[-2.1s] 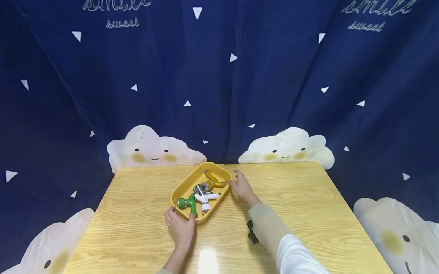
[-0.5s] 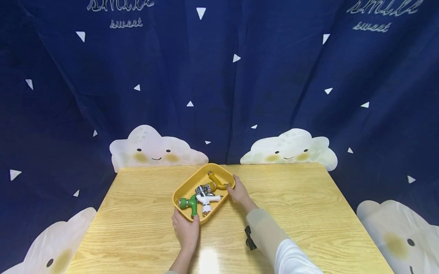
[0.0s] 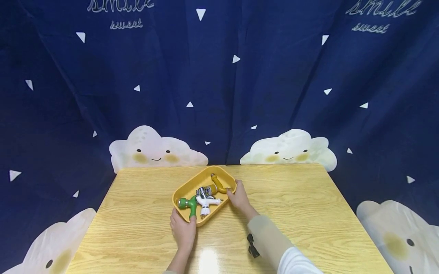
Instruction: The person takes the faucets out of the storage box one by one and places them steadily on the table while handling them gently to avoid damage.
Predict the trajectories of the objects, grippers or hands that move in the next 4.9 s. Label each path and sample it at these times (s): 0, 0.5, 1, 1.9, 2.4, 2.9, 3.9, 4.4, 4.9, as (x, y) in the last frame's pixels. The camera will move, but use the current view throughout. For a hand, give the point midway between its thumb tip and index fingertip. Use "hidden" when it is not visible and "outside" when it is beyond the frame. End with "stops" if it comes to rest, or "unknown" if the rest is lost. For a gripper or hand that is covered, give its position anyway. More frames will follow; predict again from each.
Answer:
yellow plastic storage box: (204, 196) (206, 198) (207, 201) (207, 204) (207, 203) (206, 203) (202, 206) (196, 209) (190, 210)
left hand: (186, 212) (184, 213) (181, 212) (180, 212) (179, 213) (179, 212) (172, 209) (167, 210) (161, 211)
right hand: (233, 185) (236, 191) (236, 199) (238, 205) (239, 193) (238, 193) (236, 204) (231, 209) (226, 210)

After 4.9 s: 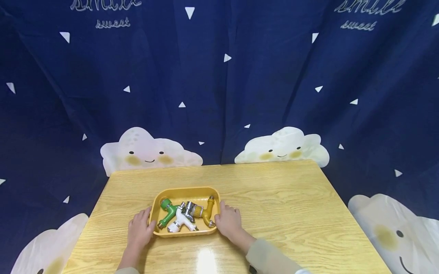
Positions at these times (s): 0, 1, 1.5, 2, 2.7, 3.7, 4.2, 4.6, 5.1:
yellow faucet: (206, 212) (206, 212) (206, 212) (206, 212) (206, 212) (195, 214) stops
right hand: (221, 209) (215, 213) (215, 213) (214, 205) (200, 200) (196, 216) stops

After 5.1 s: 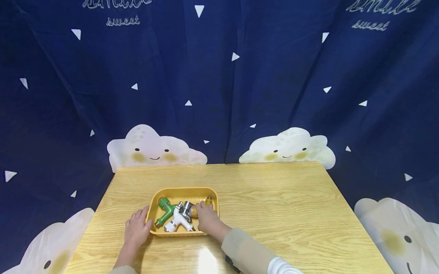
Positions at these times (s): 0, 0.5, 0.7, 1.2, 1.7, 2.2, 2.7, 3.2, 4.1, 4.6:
yellow faucet: (203, 212) (202, 211) (201, 209) (201, 207) (200, 203) (204, 193) (216, 183) (230, 181) (240, 190) (240, 191)
right hand: (201, 217) (201, 216) (201, 216) (201, 212) (200, 208) (203, 198) (215, 188) (229, 185) (239, 194) (239, 194)

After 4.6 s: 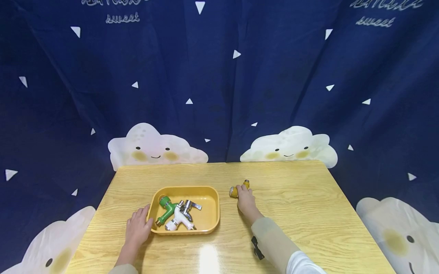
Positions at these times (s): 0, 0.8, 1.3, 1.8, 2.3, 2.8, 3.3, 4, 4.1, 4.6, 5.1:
right hand: (240, 193) (238, 193) (230, 185) (214, 186) (196, 197) (185, 206) (177, 215) (174, 225) (175, 225) (176, 223) (180, 223)

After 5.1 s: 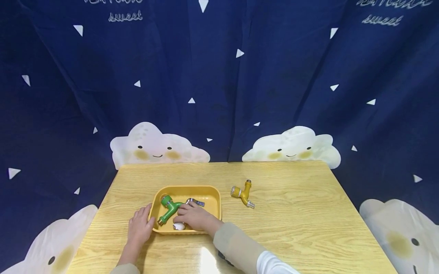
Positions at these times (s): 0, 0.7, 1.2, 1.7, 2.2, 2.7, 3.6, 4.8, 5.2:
white faucet: (183, 221) (186, 221) (189, 220) (191, 215) (194, 206) (207, 194) (243, 181) (270, 191) (271, 193)
right hand: (181, 222) (184, 223) (188, 224) (189, 215) (191, 204) (203, 190) (241, 178) (268, 187) (270, 188)

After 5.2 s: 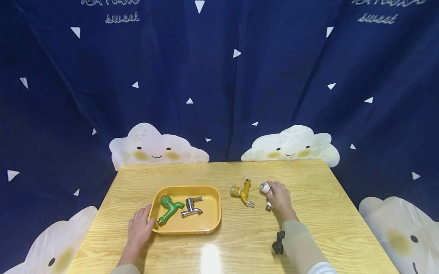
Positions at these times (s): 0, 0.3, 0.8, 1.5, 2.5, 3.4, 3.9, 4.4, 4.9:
right hand: (269, 187) (269, 187) (269, 188) (269, 188) (242, 172) (210, 177) (196, 188) (191, 199) (190, 204)

